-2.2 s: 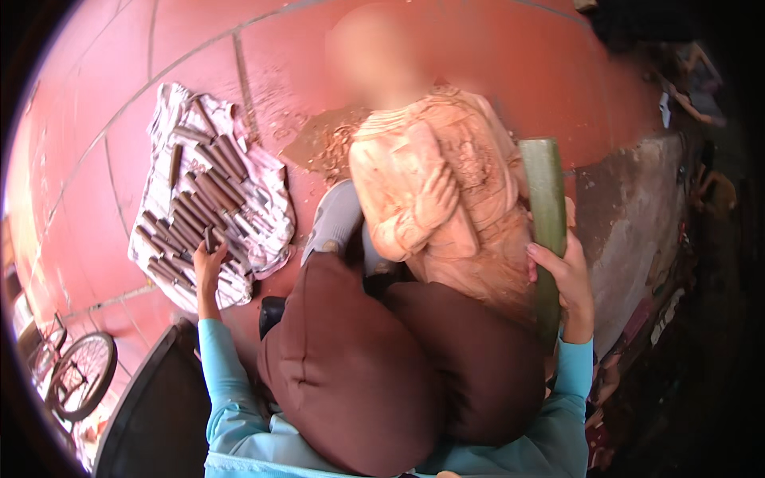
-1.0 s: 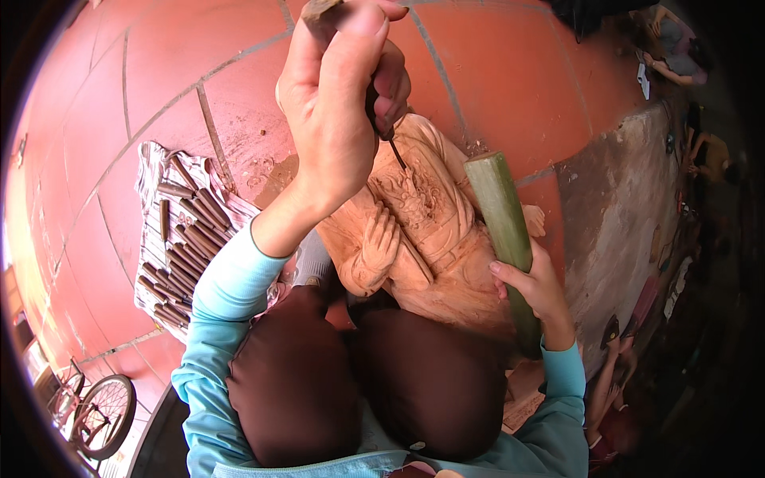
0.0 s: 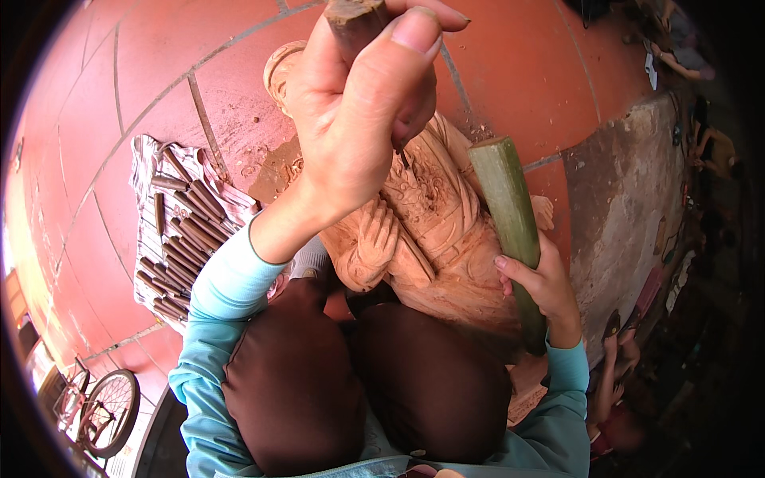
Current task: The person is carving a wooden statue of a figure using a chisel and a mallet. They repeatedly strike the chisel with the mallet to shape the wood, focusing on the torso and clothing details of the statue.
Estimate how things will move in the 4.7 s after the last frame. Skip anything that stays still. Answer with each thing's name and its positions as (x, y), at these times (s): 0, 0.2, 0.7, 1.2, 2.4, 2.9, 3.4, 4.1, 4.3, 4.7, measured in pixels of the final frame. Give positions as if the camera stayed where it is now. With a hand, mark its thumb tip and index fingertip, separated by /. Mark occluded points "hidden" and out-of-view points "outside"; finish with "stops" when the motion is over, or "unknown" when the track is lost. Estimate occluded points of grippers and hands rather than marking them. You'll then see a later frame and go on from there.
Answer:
green mallet stick: (515, 233) (538, 214) (579, 31) (588, 43) (656, 62) (658, 59) (596, 41) (616, 40) outside (505, 27)
chisel with dark wooden handle: (378, 78) (403, 49) (435, 63) (456, 73) (430, 51) (446, 68) (358, 56) (338, 69) stops
left hand: (367, 5)/(432, 7) (431, 5)/(455, 7) (494, 32)/(504, 19) (518, 71)/(515, 50) (480, 19)/(503, 21) (504, 44)/(511, 31) (406, 7)/outside (373, 25)/(377, 6) (375, 27)/(372, 9) (376, 23)/(373, 12)
right hand: (498, 259)/(498, 228) (522, 245)/(528, 209) (648, 93)/(651, 20) (646, 99)/(647, 17) (631, 120)/(647, 68) (636, 105)/(647, 32) (623, 111)/(633, 26) (614, 105)/(624, 17) (592, 71)/outside (602, 82)/outside

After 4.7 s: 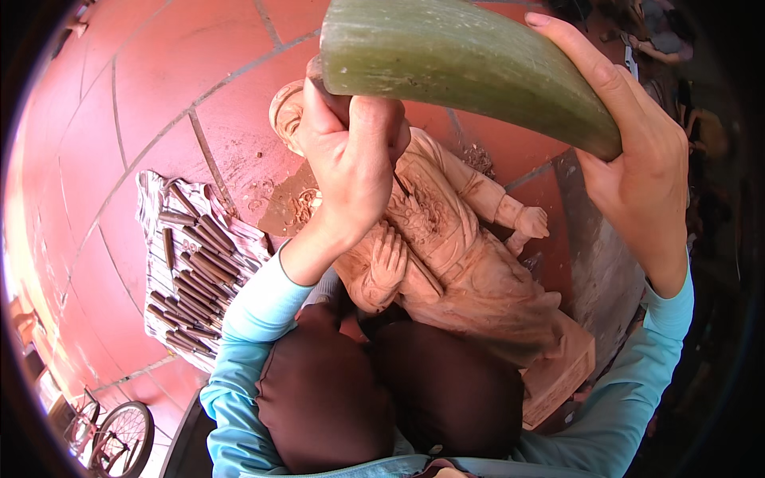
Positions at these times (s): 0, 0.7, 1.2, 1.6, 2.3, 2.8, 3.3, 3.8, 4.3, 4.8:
green mallet stick: (484, 66) (604, 100) (627, 99) (560, 80) (655, 113) (610, 109) (622, 118) (579, 85) (616, 113) (619, 117)
chisel with dark wooden handle: (349, 119) (389, 97) (414, 84) (432, 100) (463, 116) (417, 69) (448, 85) (460, 86) (411, 69) (476, 95)
right hand: (572, 101)/(550, 18) (584, 152)/(603, 103) (595, 142)/(615, 100) (588, 111)/(597, 60) (622, 147)/(632, 85) (594, 150)/(612, 100) (601, 160)/(617, 121) (607, 129)/(620, 81) (598, 150)/(612, 102) (599, 157)/(615, 118)

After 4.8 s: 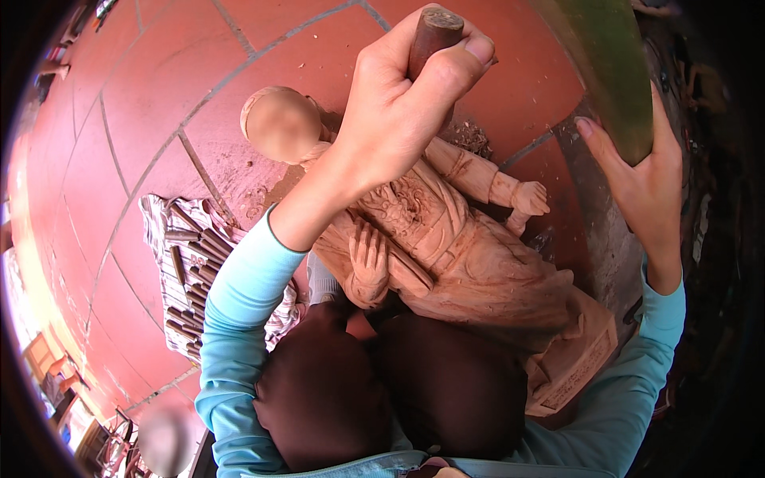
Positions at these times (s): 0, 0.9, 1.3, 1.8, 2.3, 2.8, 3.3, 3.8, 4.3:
green mallet stick: (607, 69) (610, 66) (629, 66) (586, 55) (594, 56) (566, 33) (547, 34) (568, 147) (519, 209)
chisel with dark wooden handle: (426, 69) (468, 92) (442, 57) (373, 44) (401, 51) (394, 53) (380, 61) (267, 95) (215, 315)
left hand: (450, 33)/(475, 48) (519, 88)/(526, 80) (482, 34)/(470, 32) outside (438, 20)/(431, 20) (427, 21)/(423, 12) (383, 17)/(386, 22) (280, 101)/(254, 84) (227, 307)/(222, 301)
right hand: (591, 119)/(603, 71) (597, 118)/(611, 59) (591, 95)/(602, 41) (583, 91)/(590, 33) (583, 102)/(593, 58) (572, 55)/outside (567, 63)/outside (559, 202)/(568, 154) (514, 261)/(516, 235)

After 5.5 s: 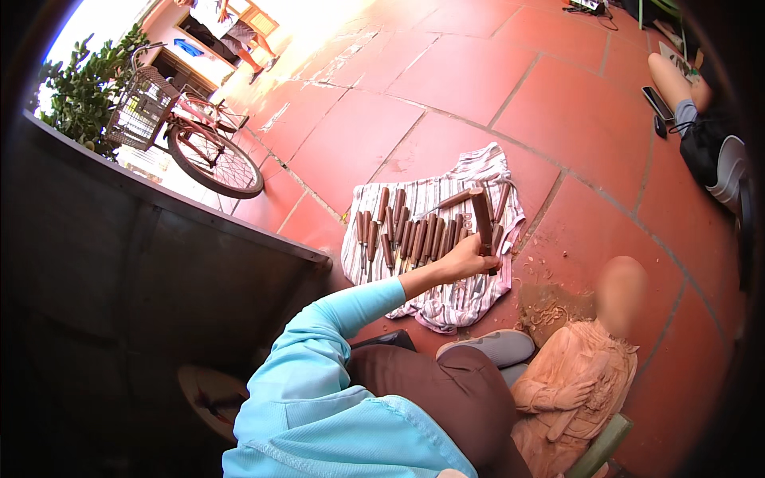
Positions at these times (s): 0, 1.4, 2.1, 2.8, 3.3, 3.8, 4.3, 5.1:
green mallet stick: (598, 452) (573, 455) (577, 452) (576, 452) (576, 452) hidden (690, 411) hidden
chisel with thick brown wooden handle: (484, 229) (675, 387) (668, 381) (674, 372) (673, 376) (659, 371) (656, 366) (676, 363)
left hand: (499, 260)/(498, 247) (693, 383)/(696, 383) (685, 384)/(689, 380) (688, 380)/(694, 372) (686, 385)/(697, 369) (669, 384)/(683, 370) (666, 375)/(676, 361) (690, 373)/(693, 362)

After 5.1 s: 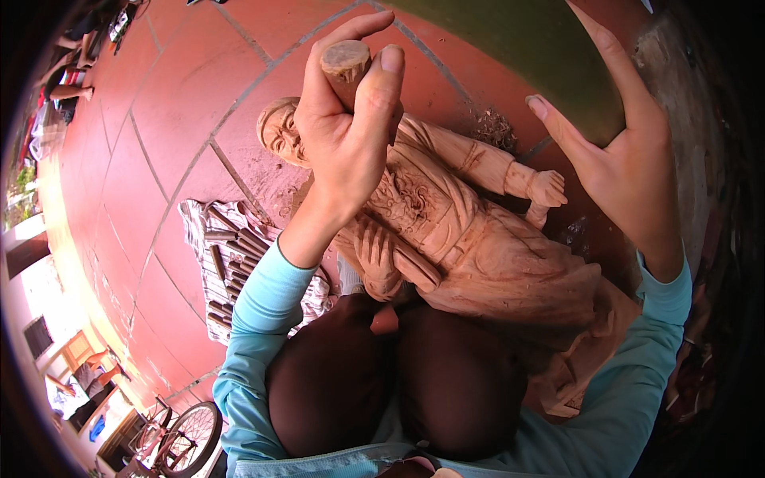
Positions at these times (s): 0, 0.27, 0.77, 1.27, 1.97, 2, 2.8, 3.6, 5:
green mallet stick: (544, 54) (471, 45) (468, 48) (554, 59) (474, 32) (473, 32) (600, 42) (562, 51) (576, 97)
chisel with thick brown wooden handle: (353, 91) (361, 87) (353, 91) (339, 91) (334, 87) (307, 82) (340, 88) (348, 98) (293, 148)
left hand: (389, 50)/(379, 38) (401, 53)/(383, 22) (374, 57)/(367, 39) (358, 46)/(359, 23) (339, 33)/(335, 43) (313, 32)/(311, 47) (354, 39)/(358, 18) (385, 52)/(375, 27) (288, 125)/(306, 70)
right hand: (539, 91)/outside (544, 58)/outside (566, 99)/(527, 13) (524, 82)/outside (550, 62)/outside (545, 64)/outside (542, 46)/outside (530, 63)/outside (565, 150)/(577, 97)

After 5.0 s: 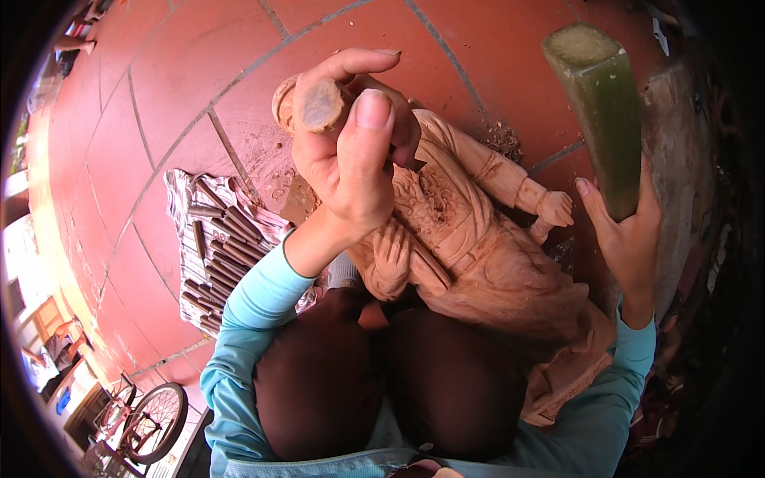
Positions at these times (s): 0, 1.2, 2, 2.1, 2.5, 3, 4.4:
green mallet stick: (606, 131) (511, 143) (495, 120) (500, 117) (511, 96) (518, 138) (497, 79)
left hand: (354, 99)/(378, 43) (411, 156)/(415, 139) (376, 133)/(370, 113) (373, 131)/(367, 110) (363, 114)/(360, 96) (404, 151)/(406, 133) (384, 100)/(358, 82)
right hand: (587, 177)/(607, 132) (591, 162)/(597, 86) (574, 165)/(601, 85) (580, 155)/(605, 80) (591, 147)/(619, 67) (567, 164)/(599, 78) (582, 133)/(594, 43)

